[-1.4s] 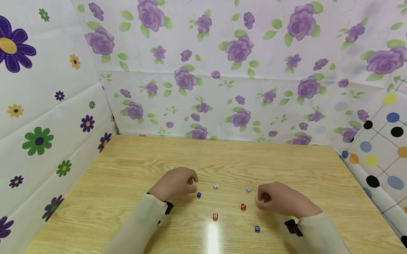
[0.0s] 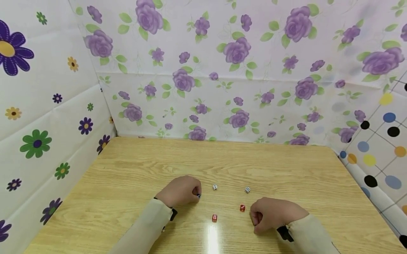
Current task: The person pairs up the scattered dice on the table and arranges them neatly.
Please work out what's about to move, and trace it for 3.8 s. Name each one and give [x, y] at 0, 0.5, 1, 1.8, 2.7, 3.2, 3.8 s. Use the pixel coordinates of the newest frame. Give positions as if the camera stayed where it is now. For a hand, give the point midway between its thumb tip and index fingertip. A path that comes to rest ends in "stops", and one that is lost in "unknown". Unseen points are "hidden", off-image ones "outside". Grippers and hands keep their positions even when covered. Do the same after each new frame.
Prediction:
blue die: [198, 196] [199, 192] [201, 183] [201, 181] [204, 178] [205, 179] [207, 180]
blue die: hidden hidden [256, 192] [257, 188] [257, 181] [253, 181] [246, 181]
left hand: [196, 196] [197, 191] [199, 183] [200, 181] [203, 180] [204, 179] [207, 180]
right hand: [252, 225] [256, 214] [253, 193] [253, 188] [252, 181] [248, 180] [242, 180]

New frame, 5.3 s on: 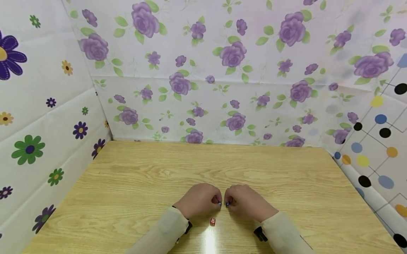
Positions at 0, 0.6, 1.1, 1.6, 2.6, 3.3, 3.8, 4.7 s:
red die: [212, 222] [212, 222] [212, 222] [212, 222] [212, 222] [212, 222] [217, 224] [223, 224]
left hand: [216, 202] [215, 204] [216, 204] [217, 205] [219, 206] [210, 201] [211, 218] [219, 224]
right hand: [225, 201] [226, 203] [227, 205] [226, 206] [226, 206] [237, 197] [238, 207] [238, 209]

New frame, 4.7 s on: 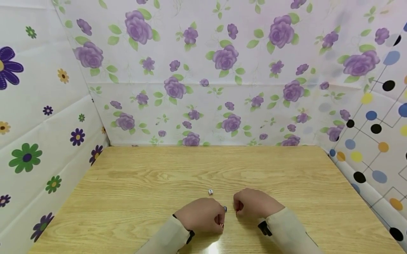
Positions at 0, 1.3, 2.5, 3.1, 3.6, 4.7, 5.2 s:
red die: [221, 225] [215, 189] [214, 183] [214, 184] [216, 185] [220, 186] [221, 187]
red die: [237, 210] [234, 185] [229, 180] [228, 182] [229, 184] [226, 186] [224, 187]
left hand: [217, 224] [213, 189] [213, 183] [212, 184] [215, 184] stops
right hand: [235, 209] [232, 184] [225, 181] [225, 181] [226, 183] [223, 186] [221, 186]

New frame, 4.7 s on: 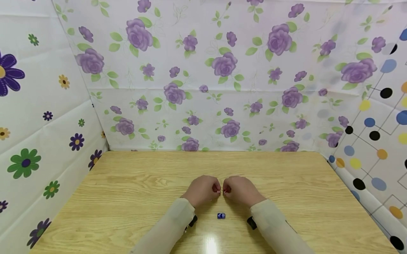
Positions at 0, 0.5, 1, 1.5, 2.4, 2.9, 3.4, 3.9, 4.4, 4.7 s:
left hand: [216, 191] [217, 190] [216, 190] [206, 181] [204, 182] [205, 192] [208, 196] stops
right hand: [222, 191] [220, 192] [220, 192] [233, 182] [237, 183] [237, 192] [237, 196] stops

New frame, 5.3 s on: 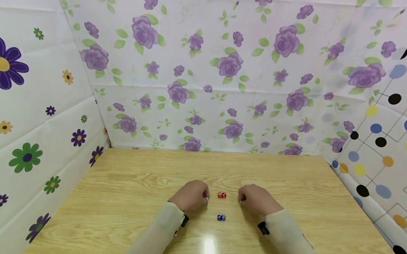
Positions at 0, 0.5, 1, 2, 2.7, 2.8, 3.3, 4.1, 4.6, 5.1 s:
white die: [207, 198] [206, 184] [206, 179] [205, 177] [204, 176] [205, 177] [204, 178] [211, 179] [216, 180] [219, 180]
white die: [240, 200] [237, 183] [237, 178] [239, 179] [240, 177] [240, 177] [238, 178] [232, 180] [232, 181] [228, 180]
left hand: [204, 198] [205, 184] [205, 179] [204, 177] [204, 176] [204, 176] [203, 177] [208, 178] [213, 179] [216, 178]
right hand: [238, 201] [232, 184] [232, 178] [234, 179] [236, 178] [236, 177] [234, 177] [230, 180] [228, 181] [226, 179]

